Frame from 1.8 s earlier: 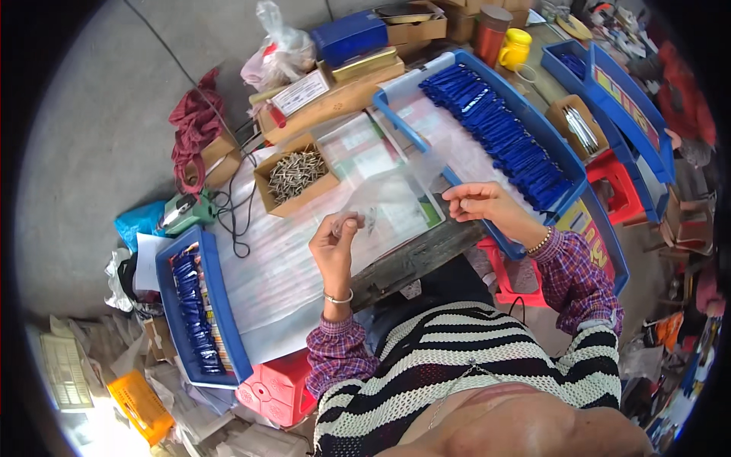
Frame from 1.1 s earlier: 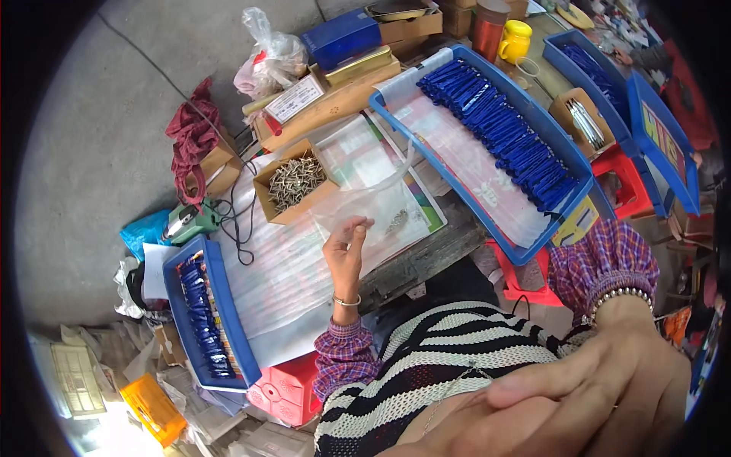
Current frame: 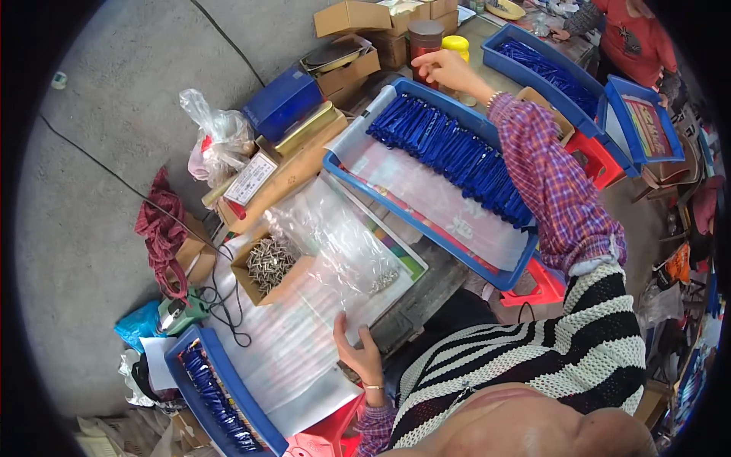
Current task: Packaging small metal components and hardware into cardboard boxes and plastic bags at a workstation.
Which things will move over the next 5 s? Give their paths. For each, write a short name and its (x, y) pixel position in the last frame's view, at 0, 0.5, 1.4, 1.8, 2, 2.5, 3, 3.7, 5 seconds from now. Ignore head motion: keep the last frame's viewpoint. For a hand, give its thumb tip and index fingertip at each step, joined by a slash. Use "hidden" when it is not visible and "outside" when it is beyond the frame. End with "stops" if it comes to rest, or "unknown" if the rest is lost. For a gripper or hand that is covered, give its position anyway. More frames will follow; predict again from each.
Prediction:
knotted plastic bag with red logo: (223, 139) (223, 139) (223, 139) (223, 139) (223, 139) (223, 139) (227, 137) (180, 132) (156, 144)
left hand: (359, 328)/(337, 313) (365, 337)/(360, 326) (369, 336)/(364, 326) (375, 329)/(372, 319) (370, 326)/(358, 312) (233, 228)/(200, 197) (219, 149)/(208, 136) (161, 132)/(154, 121) (123, 151)/(119, 139)
right hand: (423, 70)/(410, 63) (363, 46)/(360, 37) (336, 61)/(337, 59) (321, 66)/(295, 70) (329, 84)/(300, 89) (337, 94)/(319, 57) (321, 108)/(304, 67) (321, 110)/(306, 66) (278, 171)/(267, 166)

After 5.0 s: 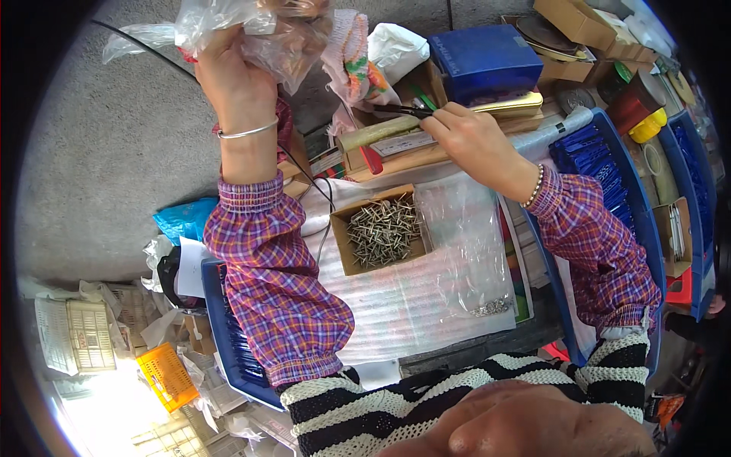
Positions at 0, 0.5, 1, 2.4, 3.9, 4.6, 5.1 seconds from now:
knotted plastic bag with red logo: (274, 32) (283, 41) (290, 60) (382, 71) stops
red checked cloth apron: (281, 123) (281, 123) (281, 123) (281, 123) (239, 135) (255, 136) (261, 136)
left hand: (220, 31)/(218, 14) (242, 39)/(239, 17) (239, 55)/(242, 37) (290, 120)/(289, 105) (204, 150)/(197, 146) (240, 150)/(222, 132) (273, 165)/(261, 143)
right hand: (442, 139)/(432, 126) (445, 151)/(433, 138) (448, 160)/(443, 154) (436, 108)/(424, 98) unknown

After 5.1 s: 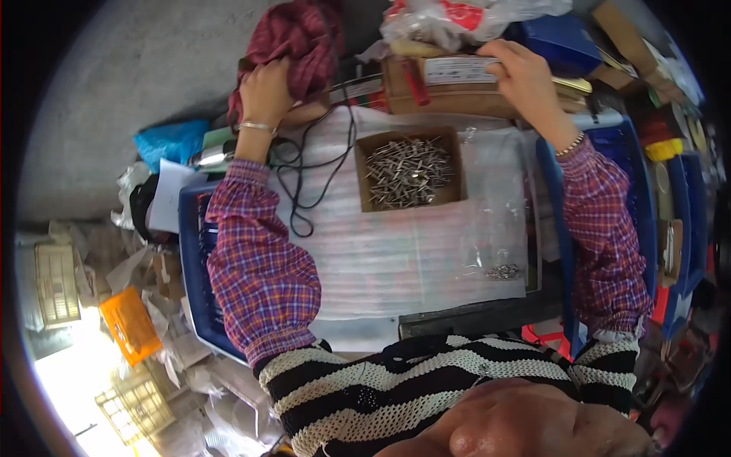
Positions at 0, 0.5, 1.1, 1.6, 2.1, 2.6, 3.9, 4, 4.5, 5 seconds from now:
blue plastic box: (560, 48) (560, 48) (560, 48) (560, 48) (545, 48) (562, 57) (394, 275) (398, 273) (385, 274) (391, 282)
flat blue box lid: (563, 33) (563, 33) (563, 33) (563, 33) (549, 32) (569, 42) (386, 277) (389, 275) (308, 238) (305, 246)
left hand: (298, 82)/(292, 56) (283, 88)/(280, 67) (281, 88)/(283, 61) (285, 89)/(281, 64) (288, 94)/(284, 63) (277, 100)/(283, 55) (376, 309)/(372, 271) (378, 308)/(373, 271) (321, 265)/(296, 233) (370, 304)/(367, 288)
right hand: (499, 64)/(491, 50) (488, 74)/(482, 61) (488, 74)/(480, 60) (500, 75)/(492, 55) (560, 62)/(562, 8) (578, 90)/(583, 21) (426, 289)/(397, 237) (430, 286)/(408, 230) (423, 293)/(406, 237) (422, 302)/(406, 253)

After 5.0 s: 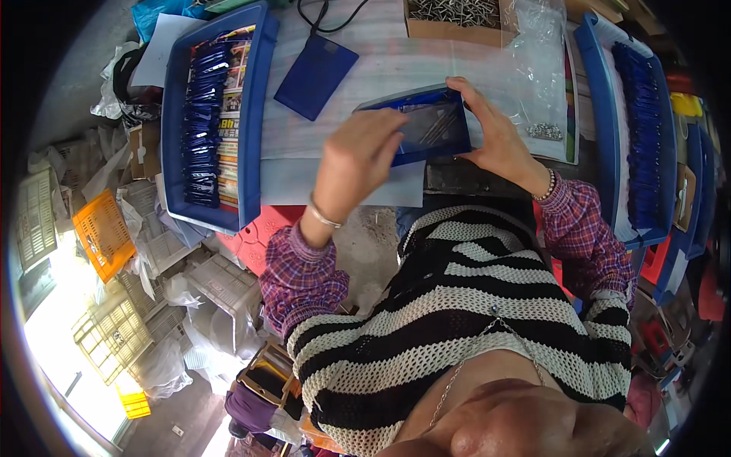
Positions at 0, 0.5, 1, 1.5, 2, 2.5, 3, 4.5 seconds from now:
blue plastic box: (419, 126) (418, 129) (425, 127) (424, 123) (412, 142) (416, 129) (439, 136) (440, 102)
flat blue box lid: (315, 77) (315, 77) (315, 77) (315, 77) (321, 82) (310, 73) (423, 121) (432, 95)
left hand: (396, 139)/(397, 114) (438, 186)/(456, 165) (400, 140)/(411, 120) (389, 128)/(398, 108) (325, 112)/(308, 67) (320, 98)/(298, 54) (401, 167)/(421, 104) (434, 119)/(455, 81)
right hand: (455, 155)/(449, 82) (460, 159)/(458, 88) (459, 157)/(457, 86) (455, 155)/(456, 83) (448, 172)/(450, 99) (447, 164)/(450, 89) (448, 165)/(455, 87) (460, 120)/(455, 59)

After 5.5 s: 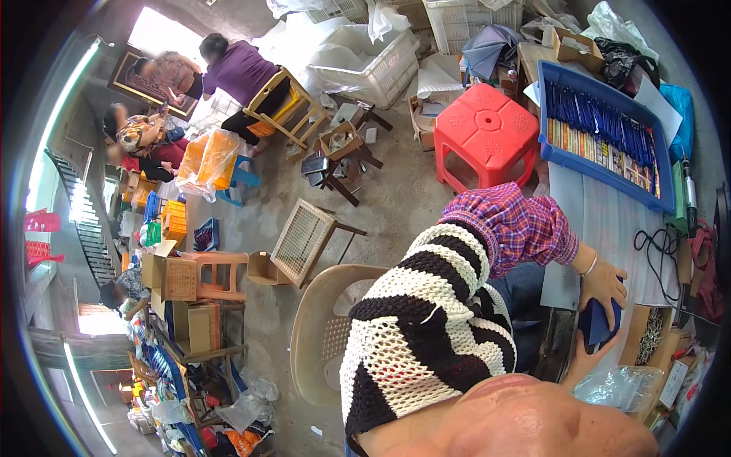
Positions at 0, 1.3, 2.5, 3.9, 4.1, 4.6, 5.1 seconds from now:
blue plastic box: (595, 326) (586, 303) (640, 450) hidden hidden hidden hidden
flat blue box lid: (602, 320) (596, 304) hidden hidden hidden hidden hidden
left hand: (581, 313)/(608, 332) (569, 289)/(612, 307) (571, 307)/(585, 318) (658, 345)/(671, 342) unknown
right hand: (583, 331)/(619, 327) (564, 320)/(616, 313) unknown

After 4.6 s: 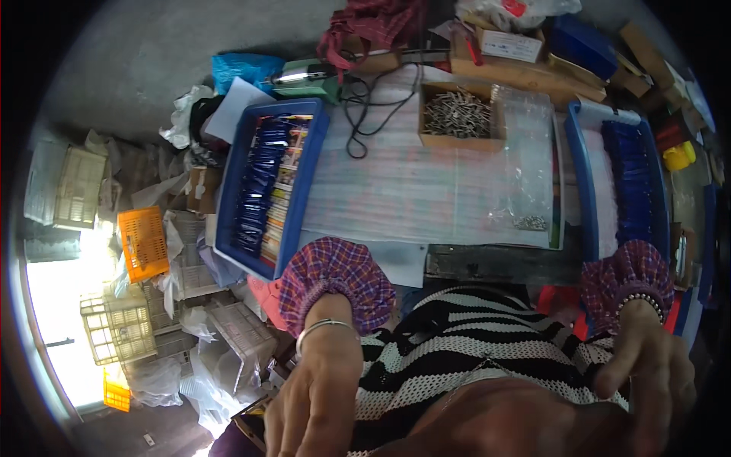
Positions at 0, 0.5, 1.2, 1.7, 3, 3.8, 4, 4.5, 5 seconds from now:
red checked cloth apron: (375, 23) (375, 23) (375, 23) (367, 17) (379, 15) (386, 8) (389, 4) (388, 7) (381, 9)
left hand: outside (333, 396)/(324, 419) (383, 164)/(387, 146) (372, 153)/(374, 134) (398, 227)/(392, 216) stops
right hand: (693, 309)/(680, 294) (648, 325)/(647, 314) (423, 59)/(395, 27) (409, 34)/(387, 15) (413, 8)/outside (418, 4)/outside outside (418, 4)/outside (419, 5)/outside

